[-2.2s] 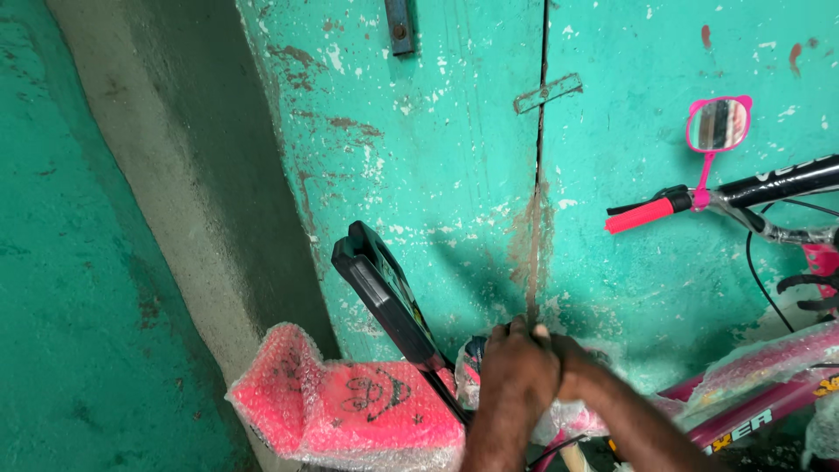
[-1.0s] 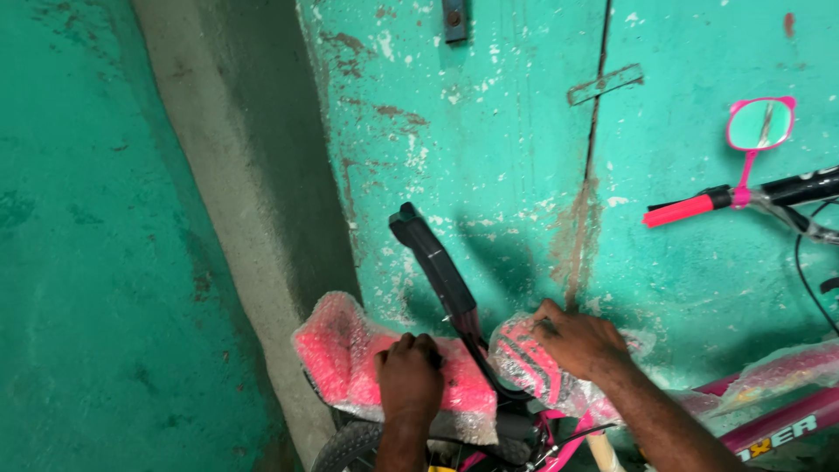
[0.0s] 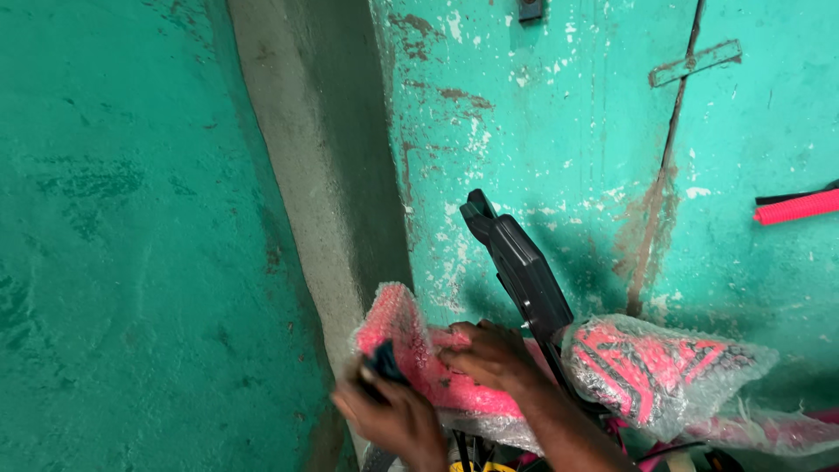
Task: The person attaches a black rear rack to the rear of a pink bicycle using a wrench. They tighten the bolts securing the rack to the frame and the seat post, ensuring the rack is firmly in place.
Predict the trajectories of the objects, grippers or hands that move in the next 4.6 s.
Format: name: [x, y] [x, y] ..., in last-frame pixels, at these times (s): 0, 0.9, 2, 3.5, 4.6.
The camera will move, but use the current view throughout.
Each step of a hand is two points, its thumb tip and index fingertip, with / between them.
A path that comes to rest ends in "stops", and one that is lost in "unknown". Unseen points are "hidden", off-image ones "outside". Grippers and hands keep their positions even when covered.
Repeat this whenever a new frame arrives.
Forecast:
dark blue cloth: [381, 363] [406, 307] [499, 344] [508, 325] [524, 353]
left hand: [371, 369]/[368, 361] [447, 313]/[440, 307] [507, 349]/[505, 342] [511, 322]/[501, 321] [518, 377]/[516, 354]
right hand: [444, 353]/[459, 337] [461, 361]/[470, 349] [502, 380]/[515, 346] [515, 417]/[519, 355] [505, 400]/[523, 357]

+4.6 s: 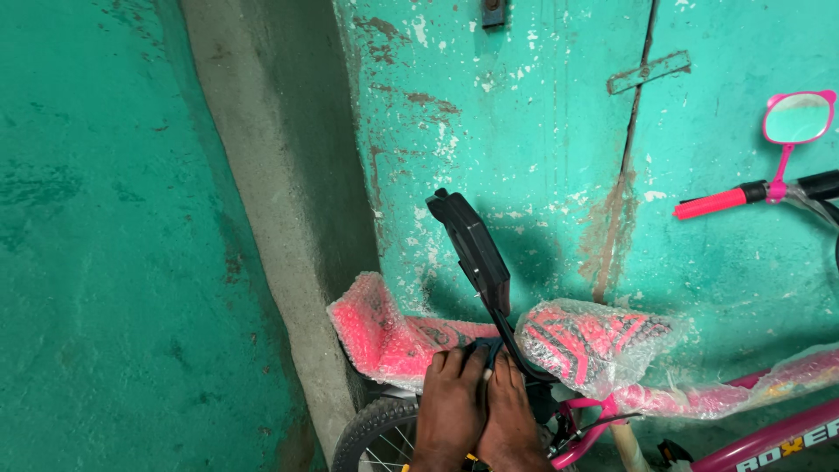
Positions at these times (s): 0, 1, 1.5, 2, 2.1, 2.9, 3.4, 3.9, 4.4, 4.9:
dark blue cloth: [482, 349] [441, 349] [461, 370] [466, 360] [457, 349] [459, 275] [488, 297] [518, 319] [512, 327] [505, 335]
left hand: [477, 373]/[475, 350] [443, 365]/[435, 354] [466, 387]/[461, 375] [466, 379]/[454, 361] [458, 366]/[447, 349] [458, 283]/[463, 289] [500, 322]/[495, 316] [512, 334]/[506, 318] [508, 356]/[500, 335] [519, 359]/[503, 344]
right hand: [467, 397]/[483, 353] [482, 409]/[476, 342] [485, 398]/[474, 341] [521, 377]/[507, 342] [534, 360]/[532, 330] [516, 373]/[520, 340] [522, 382]/[517, 337] [524, 384]/[518, 335] [526, 377]/[518, 336] [563, 324]/[559, 299]

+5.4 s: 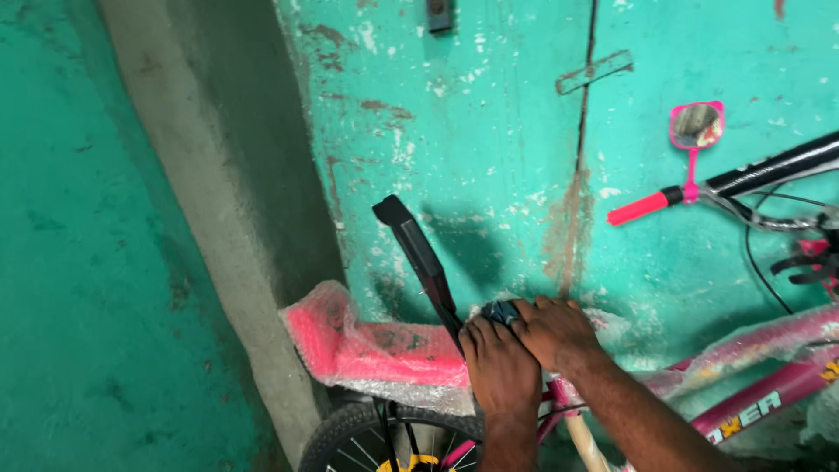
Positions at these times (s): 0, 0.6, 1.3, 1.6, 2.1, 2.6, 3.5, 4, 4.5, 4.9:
dark blue cloth: [499, 312] [497, 306] [477, 378] [480, 367] [484, 350] [517, 296] [494, 300] [471, 367] stops
left hand: [512, 333]/[495, 319] [503, 322]/[490, 327] [511, 412]/[505, 382] [532, 396]/[529, 377] [486, 380]/[477, 358] [511, 319]/[505, 302] [440, 316]/[449, 327] [443, 319]/[450, 332] stops
right hand: [515, 319]/[517, 299] [518, 315]/[516, 297] [514, 313]/[516, 297] [517, 314]/[519, 297] [516, 314]/[519, 296] [522, 299]/[522, 299] [482, 305]/[488, 299] [494, 374]/[481, 349] [491, 356]/[475, 339] [492, 363]/[482, 350]

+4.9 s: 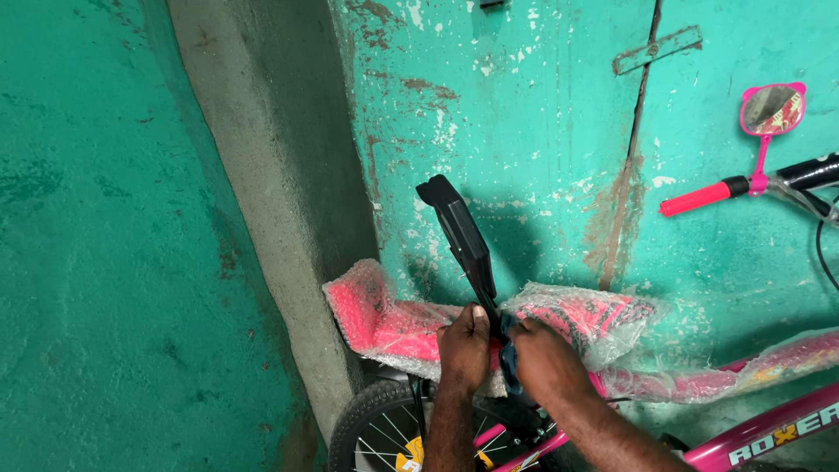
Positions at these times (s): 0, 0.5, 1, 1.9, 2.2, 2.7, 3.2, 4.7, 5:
dark blue cloth: [509, 351] [523, 376] [539, 382] [530, 378] [521, 369] [513, 365] [521, 371] [399, 339] [407, 344]
left hand: [481, 304]/[492, 317] [484, 304]/[489, 316] [487, 302]/[491, 318] [482, 300]/[488, 316] [484, 300]/[489, 315] [482, 301]/[488, 314] [488, 311]/[490, 322] [409, 357]/[388, 328] [415, 353]/[399, 335]
right hand: [525, 350]/[516, 337] [536, 383]/[538, 369] [571, 370]/[575, 374] [551, 372]/[554, 365] [523, 372]/[524, 374] [514, 388]/[514, 366] [523, 366]/[522, 369] [460, 372]/[441, 321] [459, 360]/[449, 324]

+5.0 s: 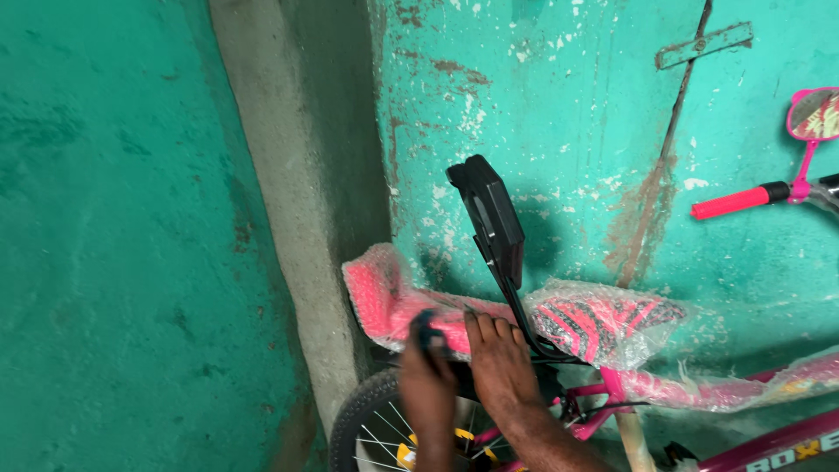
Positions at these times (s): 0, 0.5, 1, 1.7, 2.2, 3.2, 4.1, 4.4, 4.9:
dark blue cloth: [426, 332] [422, 328] [368, 339] [353, 282] [364, 245] hidden hidden hidden hidden
left hand: [434, 342]/[418, 322] [426, 351]/[411, 318] [379, 337]/[368, 331] [347, 275]/[355, 268] [347, 254]/[368, 253] [413, 261]/[401, 244] [452, 298]/[454, 297] [513, 292]/[519, 284] [471, 294]/[466, 286]
right hand: [479, 353]/[471, 315] [483, 350]/[473, 320] [477, 363]/[469, 316] [431, 366]/[433, 299] [427, 369]/[432, 301] [433, 367]/[439, 302] [434, 363]/[443, 309] [454, 360]/[449, 324] [451, 350]/[451, 335]

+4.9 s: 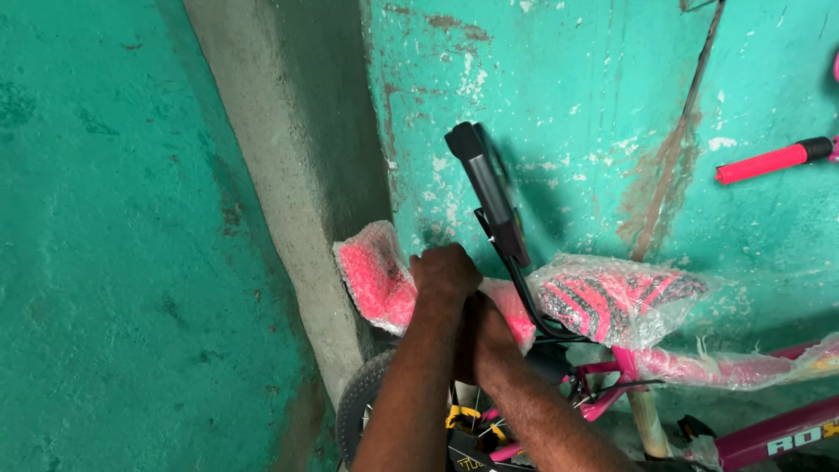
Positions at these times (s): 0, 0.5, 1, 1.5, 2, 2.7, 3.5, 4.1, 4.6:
dark blue cloth: hidden hidden hidden [435, 258] [434, 314] [380, 331] [344, 327] [446, 339] [455, 339]
left hand: [465, 279]/[460, 270] [504, 257]/[492, 261] [513, 298]/[506, 287] [440, 274]/[444, 259] [479, 337]/[465, 314] [393, 337]/[379, 330] [366, 332]/[344, 321] [431, 333]/[420, 328] [453, 339]/[441, 332]
right hand: [445, 339]/[446, 323] [454, 329]/[449, 305] [459, 340]/[446, 310] [448, 338]/[432, 297] [447, 304]/[432, 282] [473, 328]/[445, 291] [459, 318]/[440, 290] stops

